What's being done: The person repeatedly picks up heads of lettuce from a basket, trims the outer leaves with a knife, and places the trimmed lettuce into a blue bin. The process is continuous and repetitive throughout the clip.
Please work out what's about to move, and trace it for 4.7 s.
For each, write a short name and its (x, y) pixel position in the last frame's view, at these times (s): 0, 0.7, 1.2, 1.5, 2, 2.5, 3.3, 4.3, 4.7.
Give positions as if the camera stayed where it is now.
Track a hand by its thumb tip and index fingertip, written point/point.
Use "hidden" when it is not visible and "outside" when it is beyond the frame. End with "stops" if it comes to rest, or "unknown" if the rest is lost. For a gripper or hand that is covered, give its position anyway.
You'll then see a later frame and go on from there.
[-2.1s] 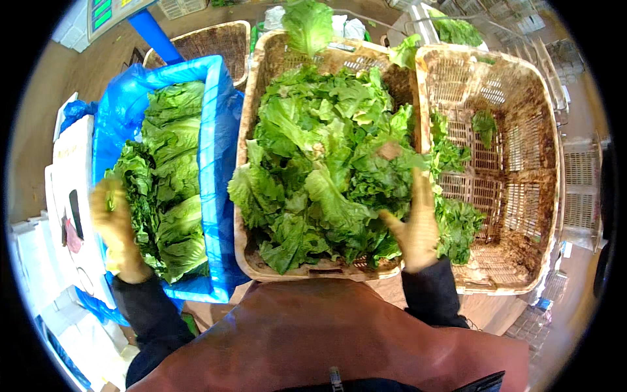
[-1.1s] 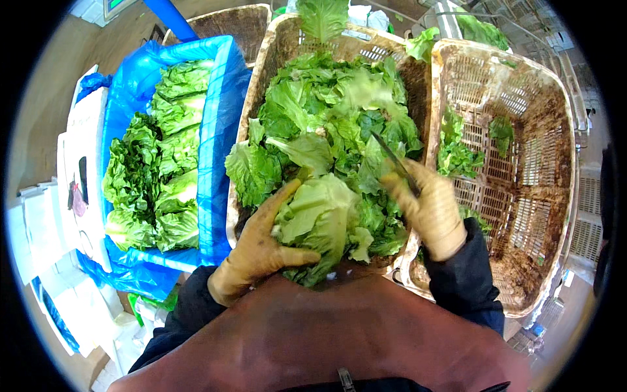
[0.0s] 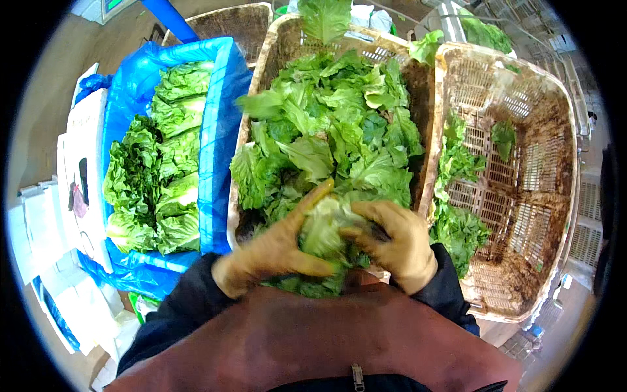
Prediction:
knife: (364, 225) (165, 80) (144, 96) (126, 168) (196, 209) (277, 217) (450, 224) (422, 167) (380, 195)
head of lettuce: (323, 240) (158, 114) (141, 126) (134, 131) stops
head of lettuce: (458, 233) (458, 233) (458, 233) (458, 233) (458, 233) (447, 224) (401, 151) (330, 225) (336, 247)
left hand: (327, 271)/(330, 187) (145, 142)/(140, 135) (150, 154)/(132, 138) (115, 217)/(102, 217) (134, 186)/(117, 182) (246, 190)/(232, 162) (378, 161)/(379, 144) (289, 236)/(306, 211) (301, 222)/(299, 187)
right hand: (355, 234)/(357, 201) (168, 127)/(163, 111) (142, 124)/(144, 97) (132, 196)/(124, 176) (195, 232)/(198, 219) (470, 218)/(479, 208) (433, 244)/(434, 218) (402, 200)/(405, 142) (374, 240)/(357, 211)

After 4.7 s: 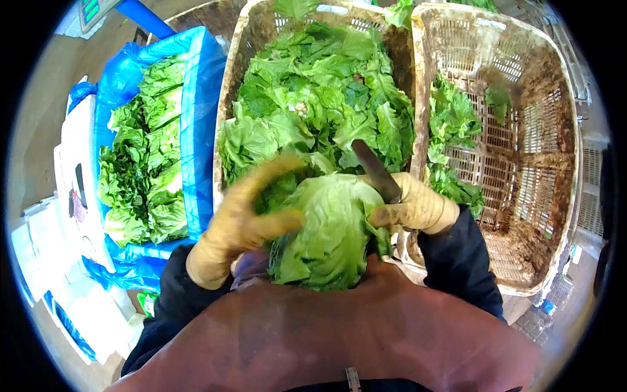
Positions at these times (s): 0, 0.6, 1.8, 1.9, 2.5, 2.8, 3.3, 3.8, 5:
knife: (376, 171) (417, 71) (125, 124) (125, 121) (454, 105) (449, 122) (431, 134) (380, 97) (430, 24)
head of lettuce: (325, 227) (335, 218) (119, 154) (117, 150) (112, 164) (110, 170) (106, 180) stops
head of lettuce: (458, 191) (458, 191) (458, 191) (458, 191) (458, 191) (428, 152) (329, 111) (301, 191) (296, 132)
left hand: (288, 199)/(288, 162) (333, 239)/(333, 162) (126, 191)/(112, 172) (115, 183)/(100, 167) (125, 178)/(110, 167) (282, 168)/(271, 137) (322, 119)/(316, 74) (275, 219)/(277, 143) (222, 105)/(272, 90)
right hand: (370, 221)/(351, 190) (406, 113)/(405, 86) (131, 150)/(125, 133) (130, 150)/(126, 131) (439, 124)/(446, 108) (454, 145)/(460, 135) (418, 159)/(412, 128) (359, 146)/(335, 109) (394, 47)/(379, 38)

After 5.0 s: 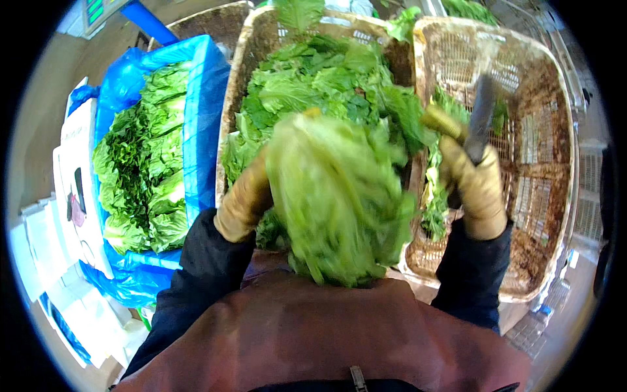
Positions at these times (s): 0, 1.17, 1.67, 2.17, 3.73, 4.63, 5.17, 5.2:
knife: (480, 120) (300, 66) (302, 36) (130, 69) hidden hidden hidden hidden
head of lettuce: (338, 201) (270, 227) (265, 218) (132, 116) hidden hidden hidden hidden
bunch of loose lettuce leaves: (446, 108) (446, 108) (446, 108) (446, 108) (446, 108) (434, 174) (363, 103) (378, 103)
left hand: (272, 155)/(314, 138) (221, 217)/(282, 201) (221, 195)/(282, 178) (128, 129)/(127, 118) (280, 131)/(278, 125) (429, 173)/(419, 152) (284, 115)/(277, 95) (284, 117)/(279, 93)
right hand: (442, 136)/(428, 115) (311, 102)/(285, 76) (316, 81)/(294, 39) (137, 105)/(138, 101) (348, 197)/(352, 195) (402, 187)/(404, 185) (404, 141)/(405, 104) (430, 152)/(431, 113)

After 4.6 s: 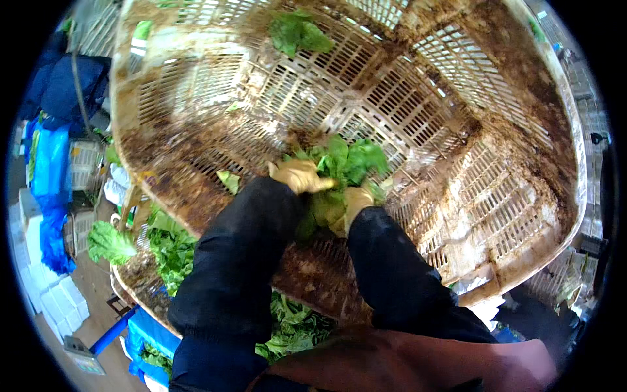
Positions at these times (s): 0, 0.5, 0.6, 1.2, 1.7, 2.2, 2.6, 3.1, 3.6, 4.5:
knife: hidden hidden hidden hidden outside outside (334, 372) (291, 205) (134, 59) hidden
bunch of loose lettuce leaves: (338, 174) (193, 292) (191, 291) hidden hidden hidden hidden hidden hidden hidden
dirty empty plastic basket: (353, 137) (353, 137) (353, 137) (445, 154) (496, 249) (484, 215) (484, 201) (484, 201) (484, 201) hidden
grey and brown cover sheet: hidden hidden hidden (87, 73) (87, 73) (87, 73) (87, 73) (87, 73) (85, 79) (49, 152)
left hand: (333, 183)/(308, 169) (200, 309)/(185, 300) (201, 310)/(183, 301) (273, 288)/(266, 271) (343, 262)/(348, 249) (431, 212)/(432, 211) (427, 241)/(411, 213) (104, 107)/(88, 104) (87, 106)/(89, 107) (98, 147)/(90, 152)
right hand: (336, 207)/(338, 197) (232, 306)/(196, 283) (247, 306)/(204, 280) unknown

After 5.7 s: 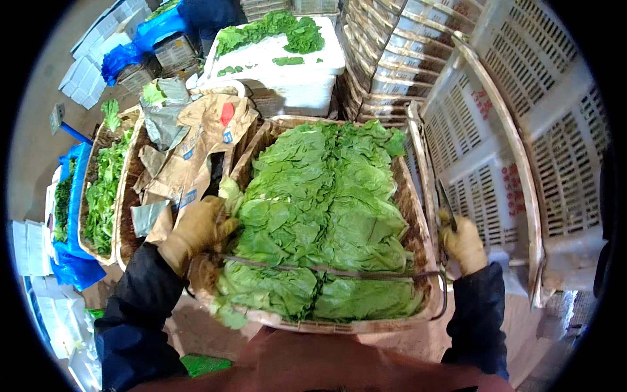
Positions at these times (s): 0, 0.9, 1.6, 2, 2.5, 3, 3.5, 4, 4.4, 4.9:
knife: (447, 206) (579, 211) (91, 147) (126, 163) hidden (50, 274) (88, 193) (147, 66) (129, 73) (89, 123)
basket full of lettuce: (318, 220) (283, 197) (181, 180) (194, 195) (183, 161) stops
head of lettuce: hidden hidden hidden hidden hidden hidden (158, 40) (158, 40) (159, 37) (107, 127)
head of lettuce: hidden hidden hidden hidden hidden hidden (140, 98) (140, 98) (133, 98) (115, 161)
left hand: (237, 221)/(224, 201) (99, 254)/(106, 242) (107, 221)/(108, 213) (123, 247)/(120, 235) (122, 274)/(118, 266) (101, 214)/(105, 202) (160, 108)/(169, 94) (172, 55)/(181, 51) (166, 52)/(177, 49) (113, 156)/(112, 146)
right hand: (442, 228)/(442, 220) (509, 242)/(508, 229) (107, 198)/(124, 185) (134, 191)/(161, 183) unknown

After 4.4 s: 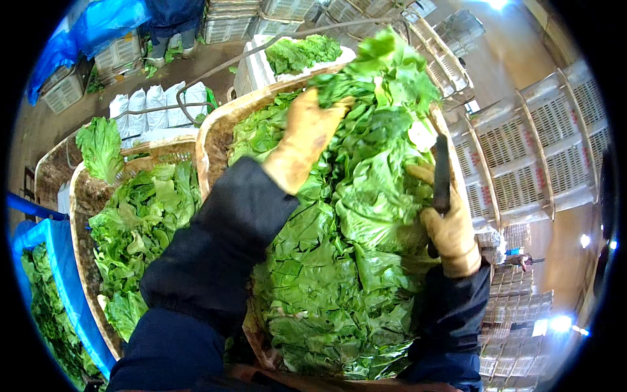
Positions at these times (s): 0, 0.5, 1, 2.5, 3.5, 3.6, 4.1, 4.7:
knife: (441, 178) (329, 264) (149, 349) outside (101, 341) (112, 361) (167, 350) (109, 356)
head of lettuce: (382, 88) (116, 213) (83, 332) outside hidden (86, 382) (125, 351) (108, 386)
head of lettuce: (382, 191) (285, 285) outside hidden hidden hidden hidden hidden
left hand: (337, 94)/(337, 91) (123, 256)/(116, 240) (119, 350)/(105, 325) outside/(135, 358) (99, 385)/(75, 341) (83, 375)/(70, 339) (86, 366)/(71, 334) outside/(92, 343)
right hand: (431, 213)/(416, 171) (262, 379)/(235, 364) (141, 370)/(130, 318) outside/(152, 376) (113, 379)/(102, 332) (123, 389)/(107, 346) (163, 370)/(150, 340) (122, 388)/(109, 350)

